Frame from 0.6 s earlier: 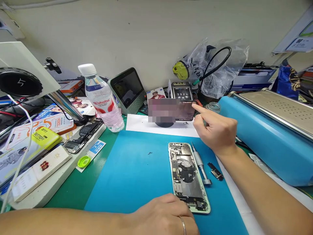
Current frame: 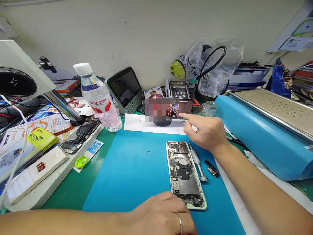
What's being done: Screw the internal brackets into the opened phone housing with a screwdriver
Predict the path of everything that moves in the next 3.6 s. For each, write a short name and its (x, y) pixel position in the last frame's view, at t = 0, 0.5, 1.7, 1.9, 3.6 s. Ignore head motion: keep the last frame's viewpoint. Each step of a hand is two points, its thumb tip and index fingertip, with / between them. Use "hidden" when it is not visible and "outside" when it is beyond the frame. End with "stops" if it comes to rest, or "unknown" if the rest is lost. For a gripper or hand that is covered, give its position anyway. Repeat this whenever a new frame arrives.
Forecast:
right hand: (188, 120)/(180, 120) (192, 119)/(181, 115) (195, 114)/(186, 113) (195, 113)/(186, 107) (195, 111)/(188, 102)

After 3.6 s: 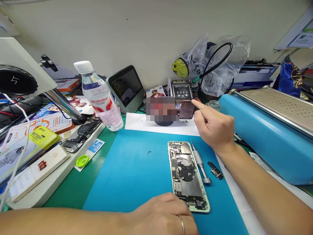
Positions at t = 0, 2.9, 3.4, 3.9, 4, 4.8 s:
right hand: (199, 111)/(191, 102) (176, 125)/(175, 130) (167, 127)/(165, 128) (177, 124)/(171, 125) (179, 123)/(173, 123) (182, 120)/(176, 121)

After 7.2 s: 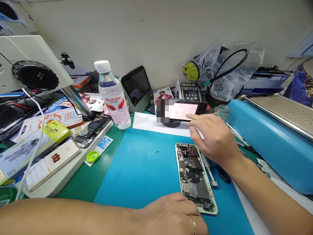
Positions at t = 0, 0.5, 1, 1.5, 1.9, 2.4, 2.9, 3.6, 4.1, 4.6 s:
right hand: (190, 127)/(186, 126) (198, 122)/(192, 122) (191, 127)/(186, 126) (192, 126)/(187, 126) (190, 126)/(185, 126) (191, 127)/(186, 127) (191, 127)/(186, 127) (191, 125)/(187, 123) (185, 130)/(182, 130) (187, 129)/(184, 132)

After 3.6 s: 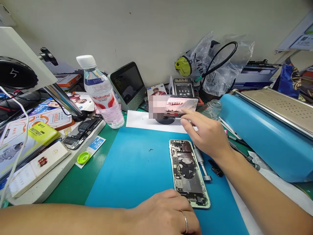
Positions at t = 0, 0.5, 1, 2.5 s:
right hand: (183, 121)/(180, 119) (178, 126)/(175, 126) (179, 125)/(177, 128) (203, 119)/(208, 132)

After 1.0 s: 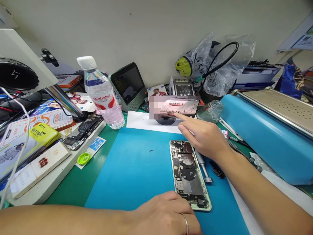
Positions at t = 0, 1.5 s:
right hand: (180, 126)/(177, 128) (204, 119)/(209, 133)

